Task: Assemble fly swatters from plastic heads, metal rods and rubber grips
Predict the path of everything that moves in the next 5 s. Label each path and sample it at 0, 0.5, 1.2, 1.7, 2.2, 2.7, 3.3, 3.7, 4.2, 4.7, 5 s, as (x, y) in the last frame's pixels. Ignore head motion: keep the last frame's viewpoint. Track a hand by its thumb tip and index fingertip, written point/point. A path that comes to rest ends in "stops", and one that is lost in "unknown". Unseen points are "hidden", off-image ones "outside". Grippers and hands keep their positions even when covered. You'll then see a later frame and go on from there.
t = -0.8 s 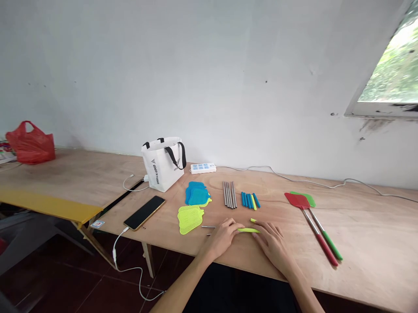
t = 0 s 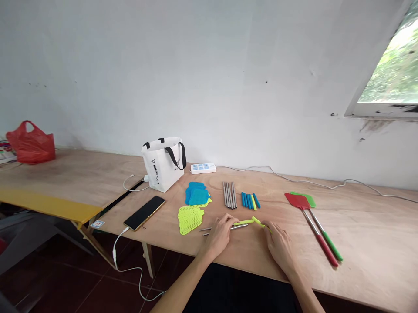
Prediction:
metal rod: (220, 227) (221, 226) (221, 226) (221, 226) (220, 228) (221, 226) (221, 226) (224, 219) (228, 221) (230, 218) (230, 216)
metal rod: (227, 230) (232, 232) (234, 229) (236, 231) (228, 233) (229, 232) (230, 230) (231, 226) (232, 226) stops
yellow rubber grip: (244, 223) (246, 225) (246, 225) (246, 225) (246, 231) (247, 227) (247, 227) (245, 226) (251, 226) stops
yellow rubber grip: (259, 223) (255, 230) (259, 231) (258, 232) (252, 237) (252, 236) (252, 233) (252, 233) (254, 232) stops
left hand: (230, 225)/(242, 224) (240, 232)/(238, 232) (238, 228)/(238, 230) (238, 230)/(238, 231) (244, 237)/(243, 237) (241, 234)/(241, 234) (233, 233)/(240, 232) (228, 228)/(235, 227) (231, 227)/(238, 227) (227, 227)/(233, 224) (227, 226)/(231, 222)
right hand: (267, 230)/(260, 227) (261, 234)/(251, 229) (264, 233)/(254, 229) (260, 232)/(255, 234) (253, 238)/(248, 239) (254, 237)/(250, 238) (254, 235)/(250, 231) (254, 235)/(251, 234) (256, 233)/(252, 233) (259, 234)/(251, 229) (262, 235)/(250, 226)

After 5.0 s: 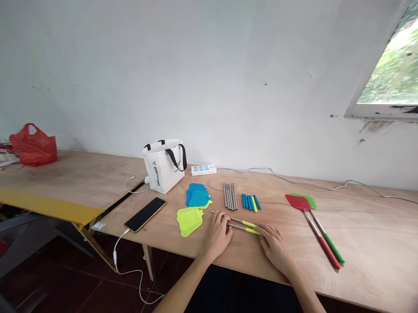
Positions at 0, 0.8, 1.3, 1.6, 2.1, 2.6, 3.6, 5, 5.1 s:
metal rod: (231, 218) (240, 219) (239, 218) (236, 219) (236, 219) (236, 219) (236, 219) (238, 225) (238, 225)
yellow rubber grip: (252, 225) (262, 223) (262, 221) (260, 221) (260, 221) (260, 221) (260, 221) (268, 233) (268, 233)
left hand: (228, 228)/(231, 224) (228, 228)/(233, 221) (228, 228)/(232, 222) (228, 228)/(230, 214) (229, 227)/(227, 213) (230, 227)/(228, 214) (236, 232)/(235, 218) (204, 218)/(202, 209) (204, 220)/(199, 208)
right hand: (262, 236)/(251, 228) (268, 233)/(263, 225) (270, 232)/(267, 222) (271, 232)/(268, 221) (262, 235)/(265, 220) (259, 238)/(262, 221) (261, 235)/(261, 221) (251, 237)/(247, 228) (253, 236)/(248, 228)

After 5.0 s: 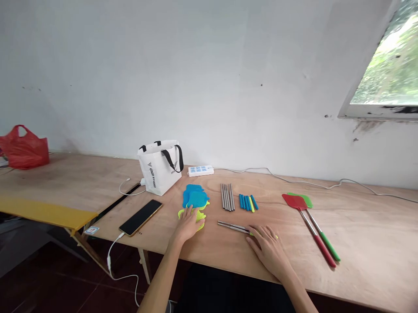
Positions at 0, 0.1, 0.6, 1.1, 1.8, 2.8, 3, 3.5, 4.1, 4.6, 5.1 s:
yellow swatter head: (191, 222) (192, 222) (196, 218) (207, 214) (211, 213) (220, 215) (224, 219) (225, 220) (226, 223) (230, 227) (232, 227)
metal rod: (236, 226) (236, 226) (238, 228) (240, 228) (241, 226) (249, 231) stops
metal rod: (235, 229) (236, 229) (237, 230) (238, 230) (237, 232) (256, 227) (257, 230) (258, 231) (260, 235) (262, 237) (263, 237)
yellow rubber grip: (257, 236) (258, 236) (259, 240) (263, 241) (263, 239) (290, 248) (289, 247) (291, 247) (292, 248) (295, 249) (297, 248)
left hand: (202, 219)/(200, 210) (202, 221)/(197, 209) (204, 221)/(199, 209) (213, 207)/(213, 205) (215, 213)/(214, 215) (224, 212)/(222, 208) (227, 217)/(227, 215) (229, 219)/(230, 217) (231, 223)/(231, 225) (236, 229)/(236, 230) (239, 229)/(239, 227)
right hand: (249, 238)/(245, 229) (251, 237)/(245, 229) (254, 237)/(245, 232) (251, 235)/(250, 234) (252, 235)/(251, 237) (268, 238)/(252, 223) (256, 234)/(251, 227) (260, 237)/(249, 228) stops

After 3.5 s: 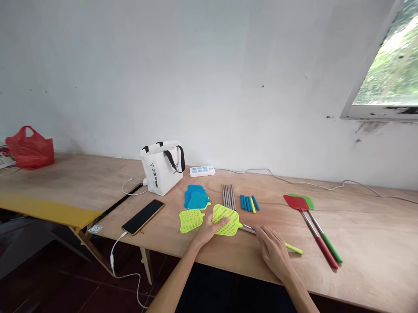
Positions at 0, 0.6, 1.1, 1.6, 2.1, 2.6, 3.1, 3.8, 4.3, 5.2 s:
yellow swatter head: (226, 220) (227, 223) (230, 227) (232, 227) (225, 221) (218, 218) (210, 229) stops
yellow swatter head: (191, 221) (191, 221) (191, 221) (191, 221) (191, 221) (191, 221) (190, 219) (194, 211) (229, 221) (226, 218)
metal rod: (251, 232) (251, 232) (251, 232) (251, 232) (251, 232) (251, 232) (251, 232) (242, 230) (248, 234) (259, 229)
metal rod: (259, 231) (261, 236) (263, 237) (264, 238) (256, 233) (249, 230) (246, 237) stops
yellow rubber grip: hidden hidden hidden hidden hidden (274, 236) (274, 236) (273, 236) (277, 243) (292, 245)
yellow rubber grip: (292, 248) (293, 248) (296, 249) (298, 249) (286, 244) (280, 241) (270, 243) stops
left hand: (230, 219)/(230, 217) (232, 224)/(232, 226) (237, 229)/(237, 230) (240, 229)/(240, 227) (231, 223)/(230, 225) (224, 218)/(219, 212) (205, 217)/(203, 214) (192, 212)/(193, 195) (232, 221)/(230, 217) (229, 214)/(227, 212)
right hand: (261, 238)/(250, 229) (258, 237)/(248, 230) (260, 238)/(248, 230) (259, 238)/(248, 231) (255, 236)/(248, 229) (255, 235)/(251, 232) (253, 235)/(250, 236) (256, 237)/(246, 234) (251, 237)/(246, 229) (269, 240)/(252, 225)

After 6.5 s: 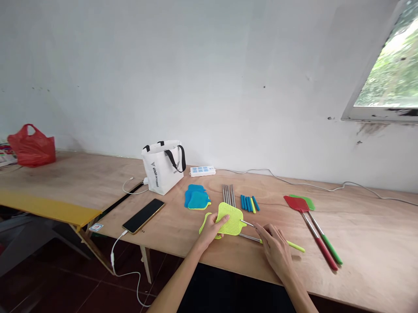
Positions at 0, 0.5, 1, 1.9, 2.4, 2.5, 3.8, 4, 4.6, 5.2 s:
yellow swatter head: (231, 219) (227, 216) (226, 215) (232, 221) (235, 223) (234, 225) (219, 215) stops
metal rod: (261, 229) (262, 229) (261, 229) (264, 233) (266, 237) (266, 238) (249, 227) stops
yellow rubber grip: (294, 245) (296, 245) (295, 246) (298, 246) (299, 251) (298, 251) (279, 238) (276, 235) stops
left hand: (231, 216)/(229, 221) (226, 211)/(226, 214) (226, 211)/(226, 213) (237, 222)/(234, 225) (239, 225)/(235, 231) (240, 226)/(233, 233) (234, 224)/(234, 227) (247, 243)/(243, 249) stops
right hand: (261, 234)/(252, 224) (263, 234)/(254, 225) (263, 234)/(253, 224) (260, 234)/(253, 229) (263, 237)/(255, 237) (262, 238)/(255, 238) (258, 232)/(254, 230) (254, 236)/(254, 243) (252, 239)/(253, 247) (251, 239)/(252, 247)

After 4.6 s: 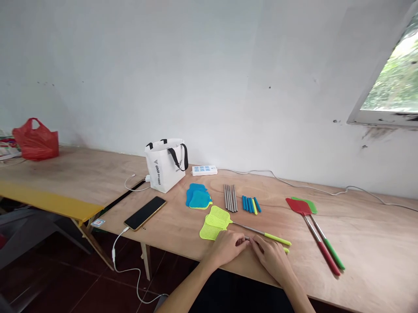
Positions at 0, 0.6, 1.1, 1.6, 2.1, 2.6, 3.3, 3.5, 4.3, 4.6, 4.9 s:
yellow swatter head: (212, 230) (212, 229) (212, 230) (213, 224) (212, 223) (212, 224) (212, 224) (212, 224) (213, 218) stops
metal rod: (247, 239) (248, 238) (249, 239) (248, 232) stops
yellow rubber grip: (278, 248) (277, 245) (277, 246) (276, 240) stops
left hand: (249, 243)/(244, 248) (248, 242)/(242, 249) (250, 242)/(244, 249) (245, 236)/(239, 244) (242, 236)/(242, 232) (242, 236)/(244, 235) (243, 239)/(247, 230) stops

